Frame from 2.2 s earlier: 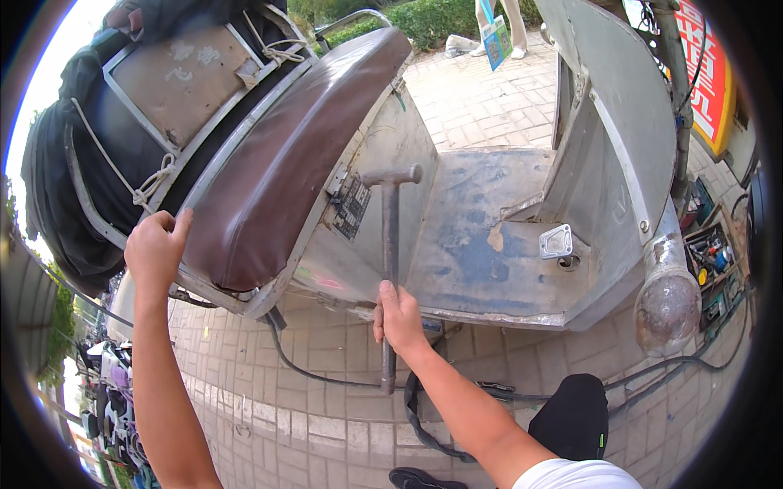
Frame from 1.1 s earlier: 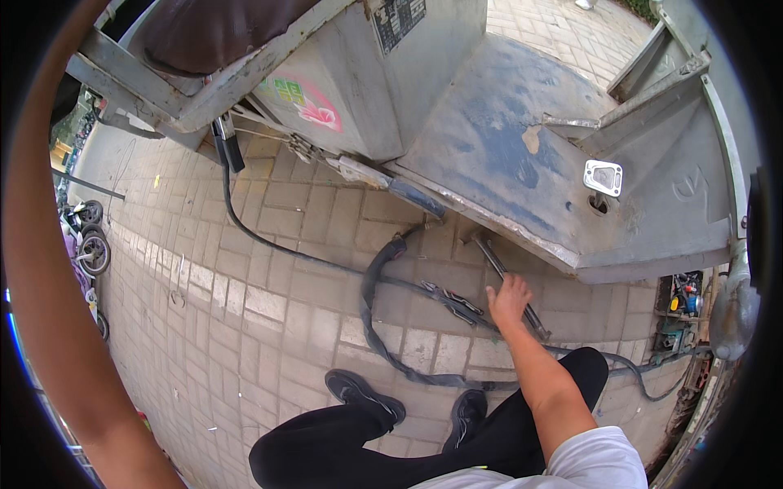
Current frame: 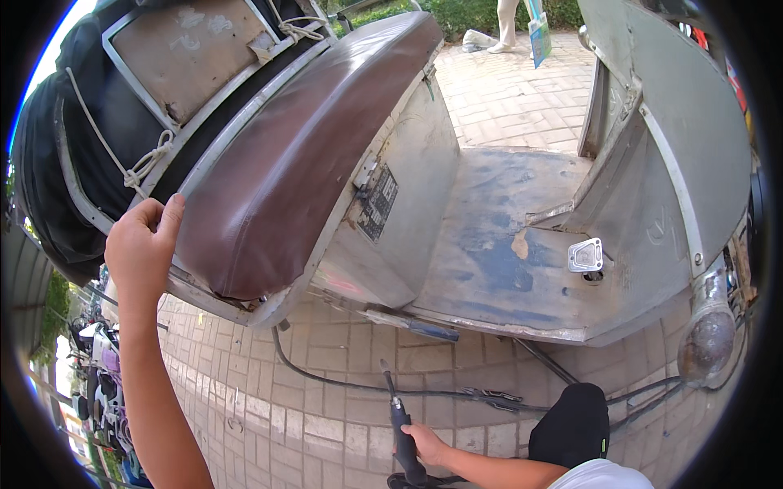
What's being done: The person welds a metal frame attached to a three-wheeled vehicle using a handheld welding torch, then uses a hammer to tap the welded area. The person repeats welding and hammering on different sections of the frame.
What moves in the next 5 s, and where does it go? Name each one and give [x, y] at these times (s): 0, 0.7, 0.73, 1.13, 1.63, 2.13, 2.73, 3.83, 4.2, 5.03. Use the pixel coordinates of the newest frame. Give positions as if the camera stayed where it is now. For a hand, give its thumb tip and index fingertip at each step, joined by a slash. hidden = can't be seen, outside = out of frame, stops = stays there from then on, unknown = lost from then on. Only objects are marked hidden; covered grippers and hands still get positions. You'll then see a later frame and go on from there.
welding torch: [400, 422] [460, 241] [462, 236] [462, 238] [429, 256] [449, 360] hidden hidden hidden outside
left hand: [176, 197]/[161, 230] [175, 201]/[159, 227] [174, 202]/[159, 228] [174, 202]/[159, 227] [178, 202]/[164, 225] [204, 228]/[187, 250] [202, 383]/[192, 352] [258, 340]/[269, 345] [339, 51]/[334, 75] [409, 14]/[394, 17]
right hand: [402, 424]/[398, 428] [468, 241]/[450, 253] [470, 233]/[452, 247] [471, 233]/[456, 242] [413, 277]/[433, 244] [430, 379]/[445, 375] unknown

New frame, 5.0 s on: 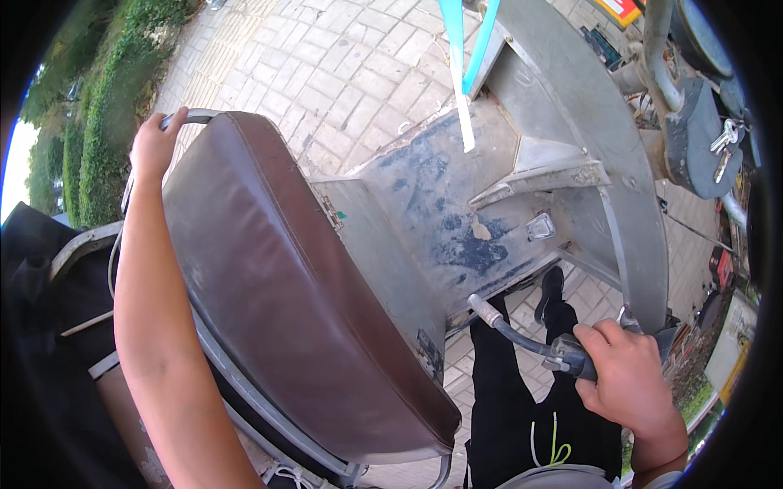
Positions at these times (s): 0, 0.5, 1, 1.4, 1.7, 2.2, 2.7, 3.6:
welding torch: [573, 358] [580, 361] [578, 375] [569, 405] [565, 424] [523, 387] [553, 363] [455, 187]
left hand: [184, 112]/[165, 125] [169, 132]/[151, 143] [169, 129]/[155, 141] [316, 212]/[315, 210] [321, 220]/[317, 217] [321, 223]/[316, 196] [283, 249]/[250, 226] [292, 255]/[251, 232]
right hand: [588, 385]/[585, 336] [596, 378]/[590, 330] [595, 395]/[588, 345] [591, 422]/[591, 374] [584, 441]/[586, 403] [544, 400]/[549, 377] [574, 379]/[573, 343] [448, 210]/[457, 185]

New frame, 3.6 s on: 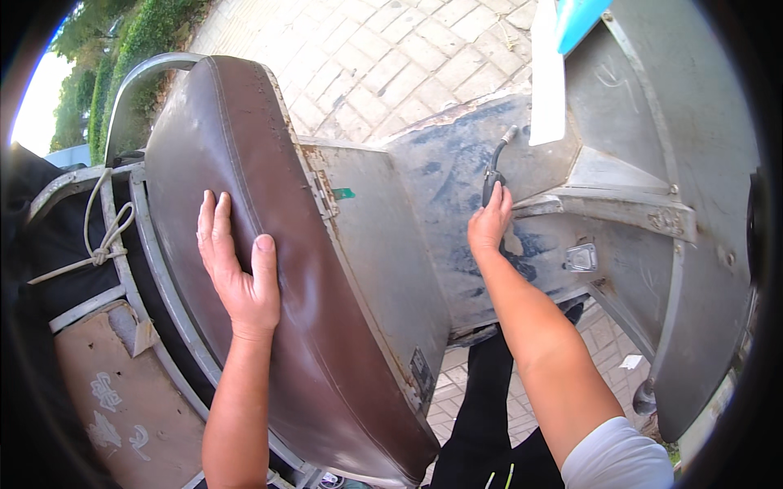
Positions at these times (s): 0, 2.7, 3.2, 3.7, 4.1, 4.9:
metal hammer: hidden hidden hidden [525, 394] [522, 426] [385, 240]
right hand: [482, 211]/[498, 185] [552, 301]/[561, 290] [553, 297]/[557, 286] [525, 407]/[533, 406] [526, 463]/[524, 457] [381, 257]/[381, 245]

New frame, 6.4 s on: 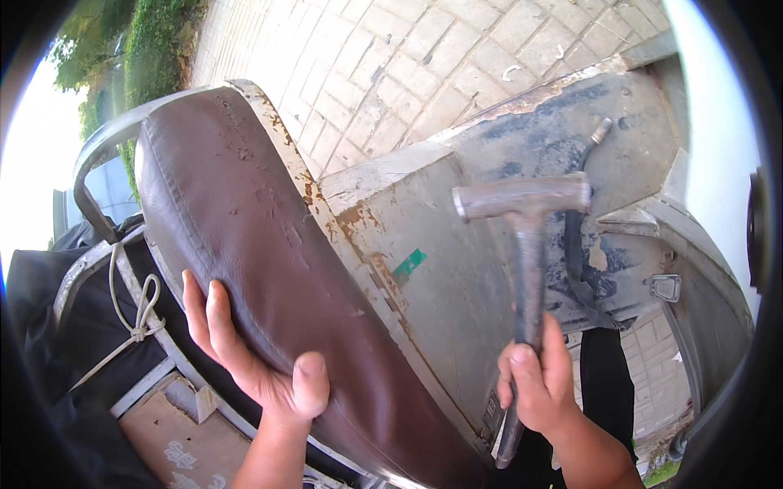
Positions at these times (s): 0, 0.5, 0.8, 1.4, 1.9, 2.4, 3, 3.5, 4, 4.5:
metal hammer: [530, 287] [487, 312] [478, 330] [461, 303] [488, 359] [534, 384] [502, 403] [514, 403] [551, 303] [556, 262]
welding torch: [574, 224] [574, 224] [574, 224] [574, 224] [574, 224] [574, 224] [574, 224] [574, 224] [574, 224] [574, 195]
left hand: [323, 357]/[202, 284] [335, 395]/[220, 324] [331, 392]/[224, 325] [304, 362]/[206, 300] [337, 339]/[348, 289] [343, 303]/[361, 254] [352, 292]/[366, 251] [348, 295]/[365, 252] [350, 298]/[364, 258] [356, 294]/[364, 258]
right hand: [503, 354]/[507, 316] [494, 387]/[500, 343] [479, 400]/[481, 374] [464, 381]/[482, 334] [467, 347]/[475, 315] [493, 371]/[500, 334] [475, 382]/[484, 353] [475, 389]/[493, 352] [522, 285]/[530, 274] [562, 217]/[588, 197]

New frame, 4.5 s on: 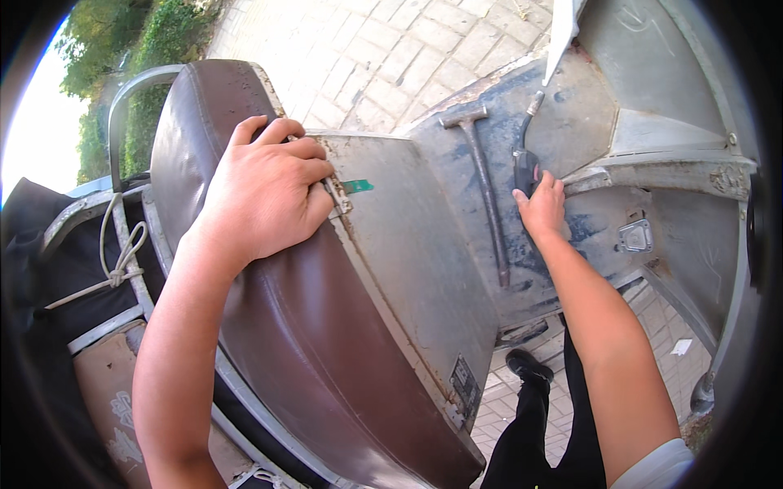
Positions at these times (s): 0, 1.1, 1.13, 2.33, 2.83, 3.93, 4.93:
welding torch: [525, 169] [481, 296] [481, 295] [487, 262] [488, 264] [484, 286] [496, 283]
left hand: [305, 186]/[317, 171] [307, 196]/[323, 169] [305, 197]/[321, 168] [245, 151]/[214, 128] stops
right hand: [519, 195]/[542, 173] [468, 311]/[468, 292] [469, 309]/[469, 292] [467, 271]/[474, 271] [467, 277]/[472, 270] [463, 295]/[463, 273] [477, 293]/[473, 275]

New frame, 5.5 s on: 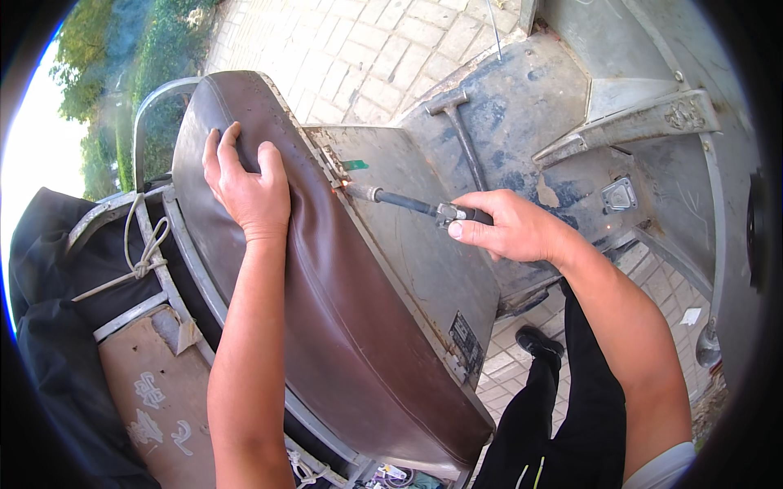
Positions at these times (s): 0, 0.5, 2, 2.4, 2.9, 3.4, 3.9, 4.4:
welding torch: [460, 215] [459, 211] [458, 230] [458, 224] [465, 228] [459, 227] [459, 223] [539, 119]
right hand: [450, 230]/[455, 228] [447, 227]/[453, 227] [447, 245]/[446, 229] [446, 242]/[443, 226] [457, 241]/[455, 230] [448, 242]/[449, 228] [451, 238]/[451, 223] [527, 139]/[545, 113]

